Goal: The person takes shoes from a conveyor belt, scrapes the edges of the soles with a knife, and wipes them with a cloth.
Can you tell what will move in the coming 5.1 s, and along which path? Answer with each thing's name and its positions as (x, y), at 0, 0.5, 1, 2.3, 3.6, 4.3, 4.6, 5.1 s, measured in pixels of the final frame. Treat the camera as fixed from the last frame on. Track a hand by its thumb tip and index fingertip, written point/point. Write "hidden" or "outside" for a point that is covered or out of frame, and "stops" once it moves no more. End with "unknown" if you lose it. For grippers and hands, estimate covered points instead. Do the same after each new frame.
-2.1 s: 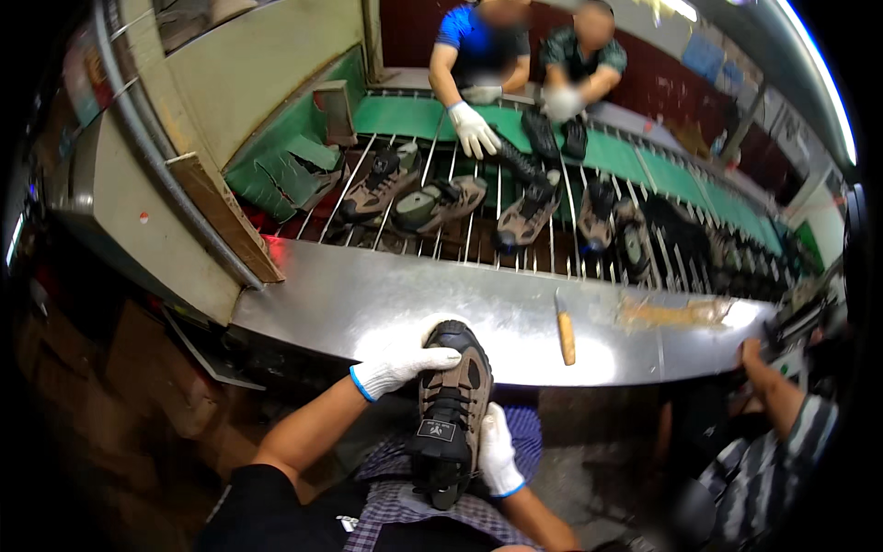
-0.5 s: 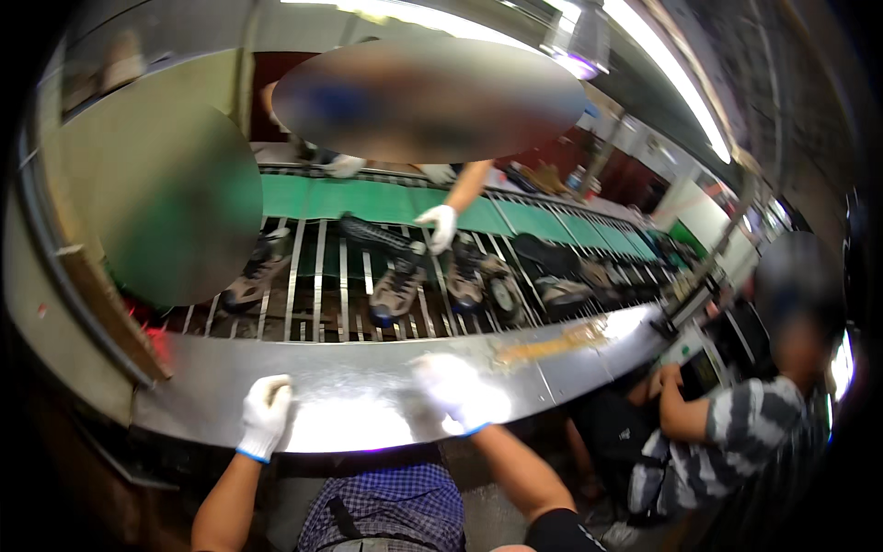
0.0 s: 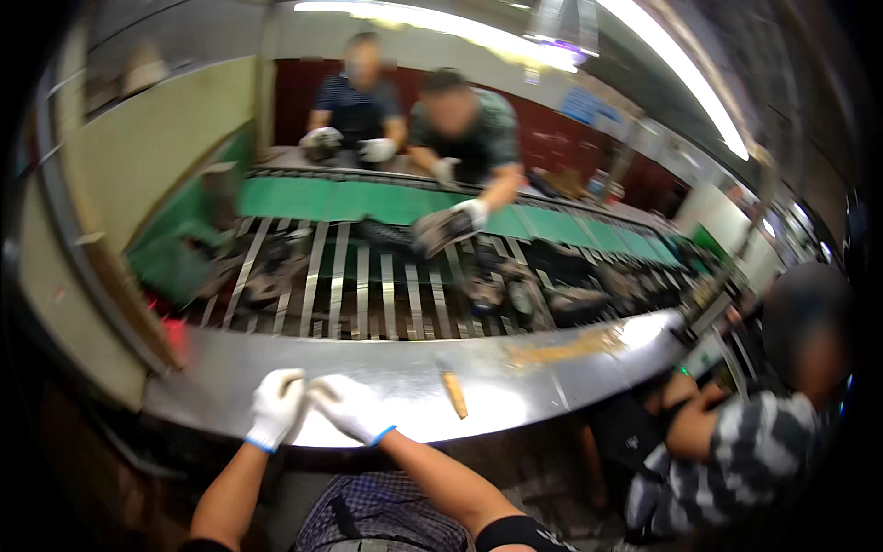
black rubber sole: (385, 236) (385, 236) (385, 236) (304, 373) (308, 375) (333, 371) stops
brown shoe upper on green last: (524, 295) (524, 295) (524, 295) (524, 295) (528, 289) (531, 360) (518, 376) (521, 379)
brown shoe upper on green last: (275, 269) (275, 269) (275, 269) (275, 269) (275, 269) (275, 269) (275, 269) (292, 263)
left hand: (295, 383)/(296, 377) (302, 380)/(301, 371) (380, 283)/(381, 263) (295, 410)/(282, 380) (295, 406)/(285, 379) (309, 392)/(303, 372) (263, 286)/(263, 300) (270, 281)/(270, 293)
right hand: (314, 395)/(316, 385) (333, 338)/(334, 334) (379, 299)/(382, 293) (375, 297)/(376, 292) (533, 301)/(547, 295) (546, 393)/(569, 377) (523, 416)/(551, 397) (523, 412)/(553, 399)

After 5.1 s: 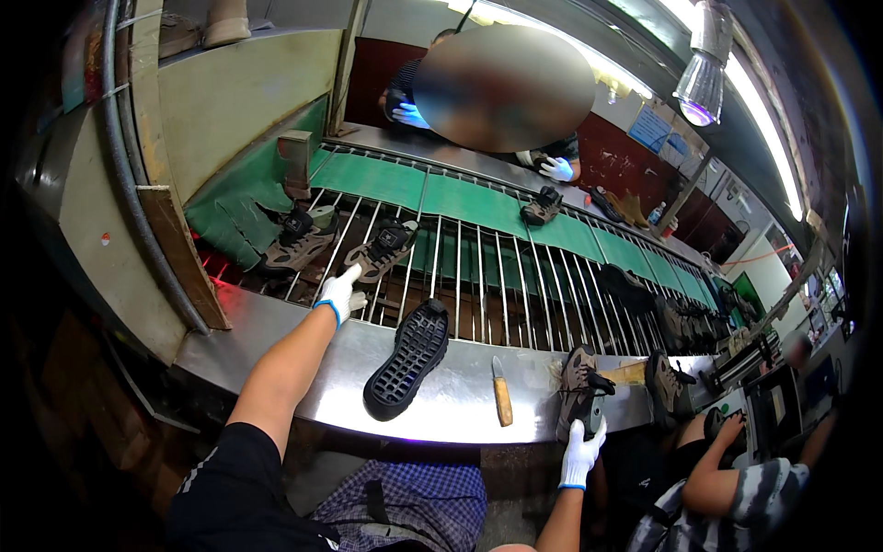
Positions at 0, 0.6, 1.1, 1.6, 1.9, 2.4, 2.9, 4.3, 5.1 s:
black rubber sole: (407, 359) (411, 363) (369, 394) (371, 437) (412, 444) (413, 458) (430, 459) (405, 467) (460, 485)
brown shoe upper on green last: (581, 392) (560, 428) (541, 436) (507, 485) (436, 500) (438, 511) (444, 507) (429, 507) (477, 512)
brown shoe upper on green last: (381, 250) (397, 264) stops
left hand: (356, 264)/(349, 275) (445, 329)/(439, 287) (390, 337)/(409, 329) (396, 385)/(394, 391) (459, 432)/(459, 430) (467, 442)/(459, 453) (464, 452)/(454, 461) (401, 457)/(410, 451) (481, 456)/(501, 449)
right hand: (576, 423)/(603, 415) (588, 481)/(568, 451) (560, 466)/(511, 458) (544, 481)/(489, 468) (471, 496)/(414, 488) (470, 500)/(409, 500) (471, 500)/(410, 500) (446, 511)/(409, 504) (507, 516)/(442, 509)

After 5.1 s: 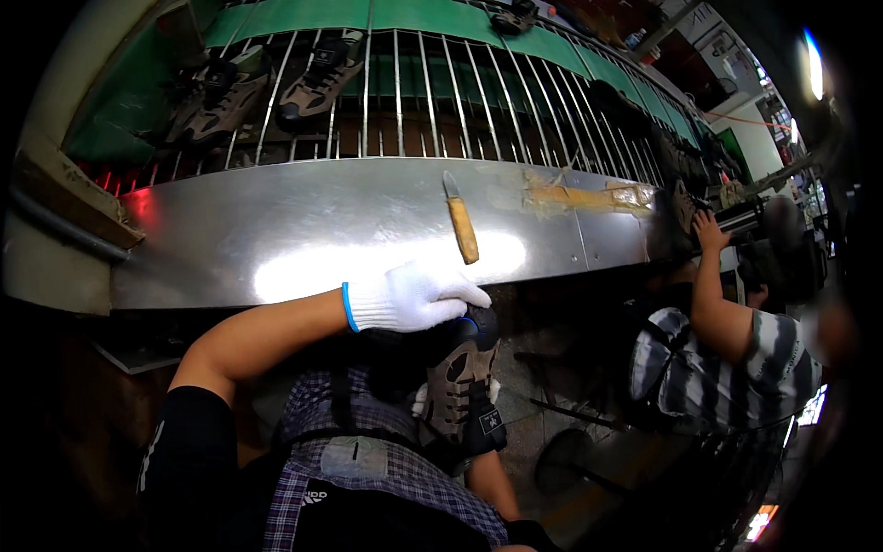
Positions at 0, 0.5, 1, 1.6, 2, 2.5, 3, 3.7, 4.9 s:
black rubber sole: (444, 338) (433, 344) (447, 334) (458, 346) (458, 346) (447, 317) (351, 357) (368, 391) (336, 358)
brown shoe upper on green last: (462, 386) (452, 393) (458, 390) (454, 409) (454, 408) (433, 390) (309, 389) (306, 379) (292, 381)
left hand: (457, 311)/(482, 300) (450, 306)/(470, 307) (421, 335)/(461, 302) (417, 374)/(454, 321) (417, 395)/(434, 324) (438, 380)/(460, 290) (295, 333)/(311, 275) (288, 325)/(308, 276) (259, 237)/(288, 251)
right hand: (500, 380)/(427, 374) (490, 378)/(416, 381) (497, 387)/(432, 381) (486, 396)/(435, 387) (494, 397)/(447, 385) (451, 371)/(404, 364) (373, 461)/(352, 411) (309, 303)/(309, 262) (294, 381)/(301, 302)

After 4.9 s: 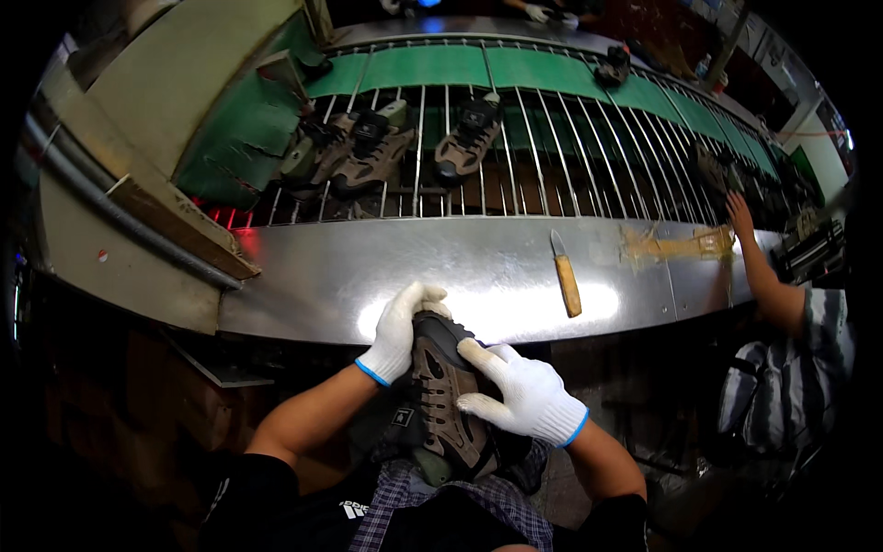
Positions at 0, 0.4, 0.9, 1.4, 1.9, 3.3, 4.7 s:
black rubber sole: (490, 386) (485, 384) (414, 383) (406, 363) (464, 389) (443, 414) (454, 451)
brown shoe upper on green last: (446, 407) (444, 412) (391, 421) (380, 388) (428, 416) (402, 442) hidden
brown shoe upper on green last: (468, 138) (468, 138) (461, 140) (513, 138) (627, 245) hidden (624, 247)
left hand: (418, 281)/(442, 295) (409, 288)/(435, 283) (333, 331)/(345, 306) (337, 317)/(349, 300) (396, 313)/(410, 297) (354, 328)/(371, 315) (483, 446)/(487, 394)
right hand: (457, 405)/(465, 338) (449, 271)/(444, 262) (450, 143)/(464, 133) (518, 127)/(516, 131) (629, 250)/(637, 225) outside/(647, 495) (453, 405)/(474, 335)

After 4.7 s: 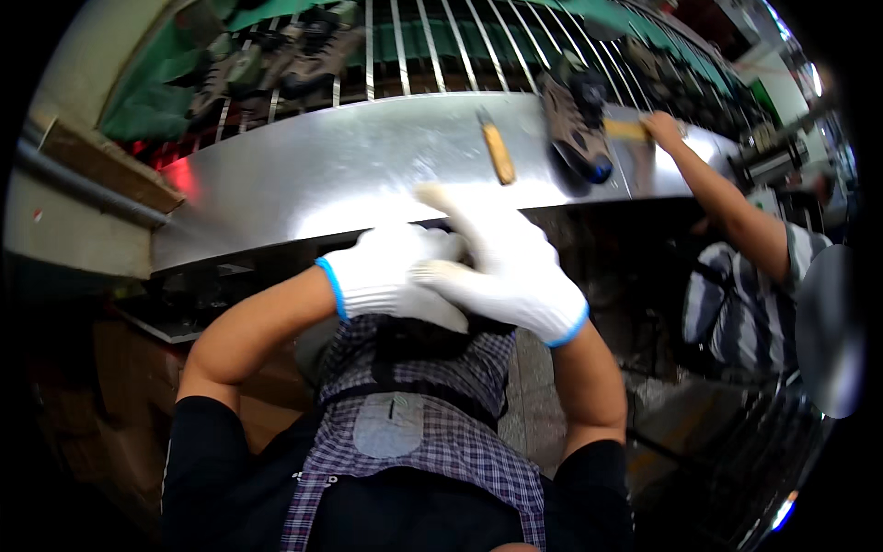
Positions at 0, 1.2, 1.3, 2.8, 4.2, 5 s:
black rubber sole: (435, 335) (437, 346) (438, 327) (440, 319) (409, 379) (395, 118)
brown shoe upper on green last: hidden (424, 271) (424, 262) (441, 277) (400, 333) (361, 146)
left hand: (465, 325)/(459, 270) (431, 374)/(419, 325) (438, 362)/(422, 311) (436, 335)/(416, 294) (403, 274)/(416, 298) (329, 139)/(334, 63)
right hand: (423, 273)/(434, 198) (444, 376)/(459, 329) (446, 360)/(464, 313) (439, 364)/(464, 291) (430, 406)/(413, 299) (499, 165)/(504, 140)

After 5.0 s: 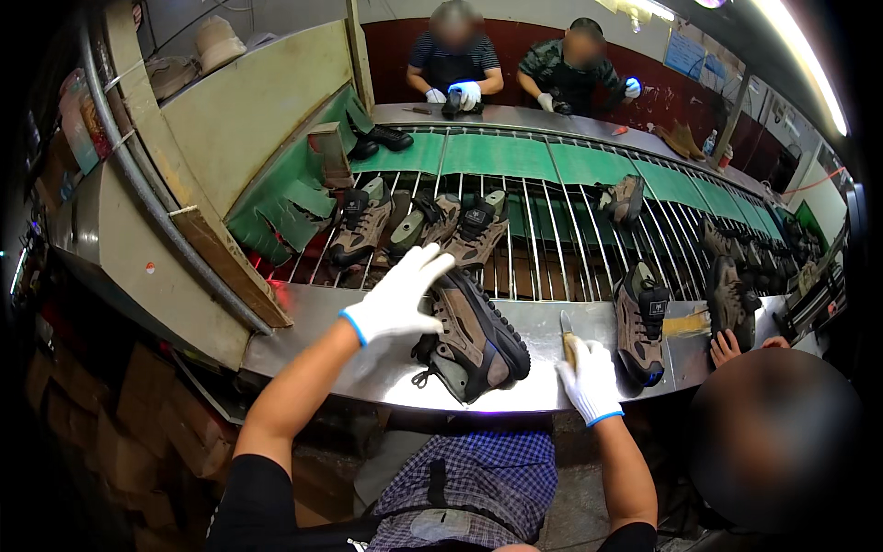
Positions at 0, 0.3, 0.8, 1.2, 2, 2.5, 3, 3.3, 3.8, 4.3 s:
black rubber sole: (494, 323) (493, 321) (465, 333) (460, 341) (459, 343) (481, 323) (398, 338) (394, 336) (424, 331) (440, 328)
brown shoe upper on green last: (462, 341) (461, 339) (456, 371) (450, 379) (454, 381) (463, 367) (452, 386) (460, 387) (427, 368) (442, 357)
wooden-handled knife: (568, 344) (585, 347) (523, 367) (497, 370) (523, 390) (521, 368) (492, 356) (507, 355) (497, 373) (428, 363)
left hand: (436, 328)/(451, 262) (444, 317)/(457, 252) (429, 386)/(443, 326) (432, 395)/(442, 335) (427, 393)/(436, 332) (467, 367)/(467, 303) (484, 365)/(492, 307) (490, 368)/(493, 307) (392, 325)/(402, 318) (412, 373)/(412, 317)
right hand: (568, 364)/(576, 343) (589, 366)/(585, 355) (519, 381)/(523, 370) (497, 375)/(494, 385) (499, 401)/(499, 396) (503, 382)/(519, 369) (483, 372)/(500, 373) (497, 365)/(509, 369) (487, 387)/(492, 376) (429, 377)/(451, 371)

